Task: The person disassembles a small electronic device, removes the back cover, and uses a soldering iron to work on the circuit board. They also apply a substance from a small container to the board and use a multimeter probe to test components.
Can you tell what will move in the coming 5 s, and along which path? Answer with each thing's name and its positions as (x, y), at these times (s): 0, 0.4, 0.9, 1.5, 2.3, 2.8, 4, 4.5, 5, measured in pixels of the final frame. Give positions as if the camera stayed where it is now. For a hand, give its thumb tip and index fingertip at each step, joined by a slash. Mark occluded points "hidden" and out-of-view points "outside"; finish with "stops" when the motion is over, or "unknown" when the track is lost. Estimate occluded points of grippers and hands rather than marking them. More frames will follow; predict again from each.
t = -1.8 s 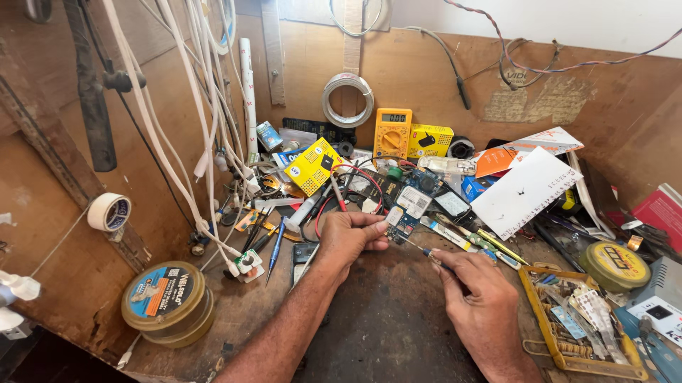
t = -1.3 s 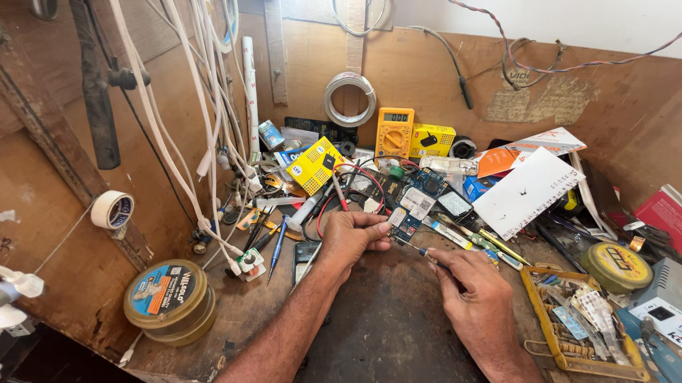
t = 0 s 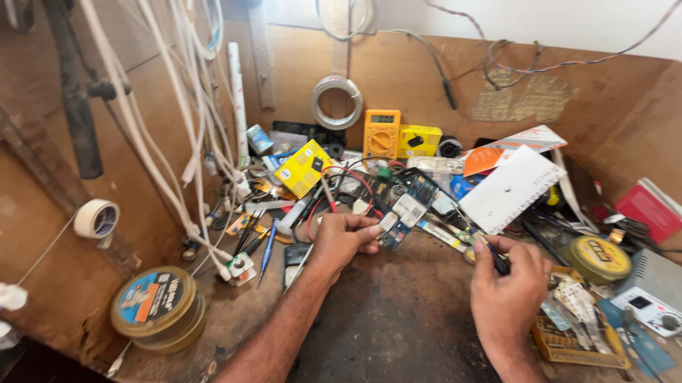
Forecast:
blue phone circuit board: (405, 215) (414, 240) (409, 266) (414, 264) (414, 264) (414, 264) (414, 264) (414, 264) (419, 255)
small dark-handled screwdriver: (489, 250) (488, 238) hidden hidden (508, 256) (508, 256) hidden hidden hidden
purple soldering iron: hidden outside outside outside outside outside (484, 233) (501, 211) (513, 237)
left hand: (377, 229)/(378, 225) (385, 237)/(383, 239) (378, 252)/(373, 256) (503, 259)/(480, 233) (616, 326)/(592, 303) (613, 321)/(599, 312) (472, 223)/(482, 228) (423, 245)/(414, 237) (403, 279)/(390, 246)
right hand: (478, 244)/(490, 244) (486, 234)/(499, 239) (485, 241)/(503, 238) (588, 267)/(611, 267) outside outside (493, 270)/(494, 246) (510, 214)/(497, 206) (516, 233)/(512, 233)

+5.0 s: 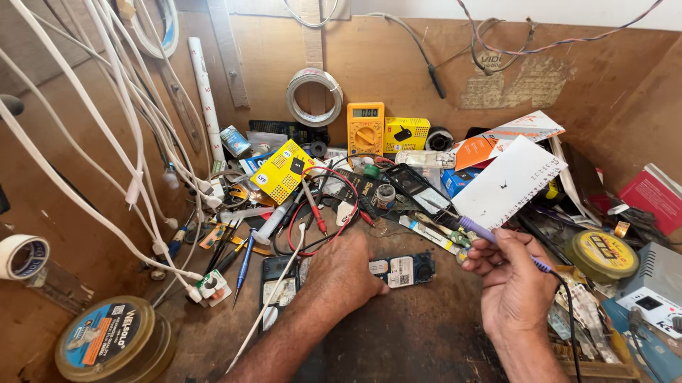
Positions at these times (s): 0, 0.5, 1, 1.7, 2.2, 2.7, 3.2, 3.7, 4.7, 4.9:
blue phone circuit board: (394, 271) (386, 254) (384, 275) (363, 260) (386, 257) (379, 258) stops
purple soldering iron: (501, 243) (509, 239) (515, 253) (499, 247) (475, 264) (461, 259) (451, 260) (448, 262) stops
left hand: (384, 290)/(370, 253) (379, 232)/(363, 202) (389, 258)/(373, 216) (373, 238)/(366, 237) (396, 274)/(371, 232) (394, 268)/(367, 234) stops
right hand: (505, 233)/(501, 234) (514, 233)/(498, 223) (504, 237)/(501, 237) (495, 235)/(476, 223) (444, 249)/(444, 244) (430, 247)/(427, 241) (419, 248)/(419, 246) (417, 250)/(416, 247) stops

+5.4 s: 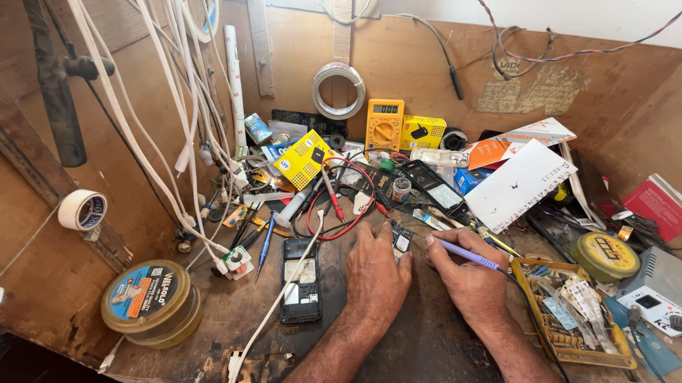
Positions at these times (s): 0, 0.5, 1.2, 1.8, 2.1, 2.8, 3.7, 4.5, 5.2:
purple soldering iron: (461, 252) (461, 252) (460, 252) (459, 253) (463, 253) (461, 254) (459, 253) (460, 252) (480, 248)
right hand: (430, 241)/(431, 238) (431, 243)/(432, 239) (429, 242)/(431, 239) (429, 244)/(431, 238) (431, 242)/(433, 238) (430, 244)/(433, 239) (429, 243)/(432, 240) (429, 241)/(432, 237) (451, 232)/(449, 228)

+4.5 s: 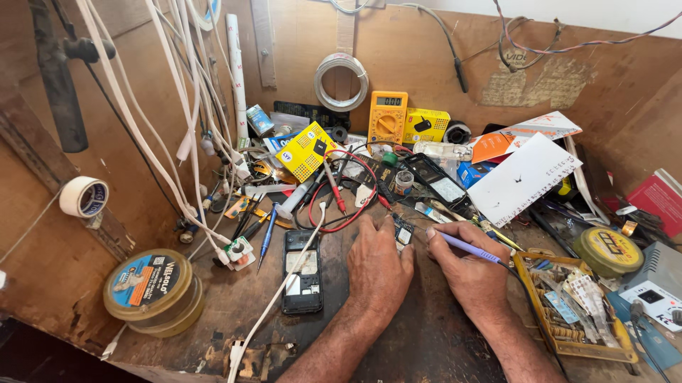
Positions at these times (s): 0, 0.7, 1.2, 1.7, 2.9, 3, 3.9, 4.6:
blue phone circuit board: (404, 234) (402, 234) (399, 248) (400, 220) (395, 209) stops
purple soldering iron: (462, 245) (483, 241) (508, 242) (505, 243) (433, 256) (428, 254) (419, 259) (414, 262)
left hand: (410, 248)/(387, 216) (410, 248)/(387, 219) (401, 222)/(389, 215) (378, 210)/(378, 211) (358, 208)/(359, 206) stops
right hand: (432, 234)/(435, 229) (454, 224)/(452, 220) (482, 218)/(479, 211) (481, 224)/(474, 214) (401, 246)/(406, 233) (397, 245)/(400, 231) (389, 249)/(392, 235) (385, 252)/(387, 235)

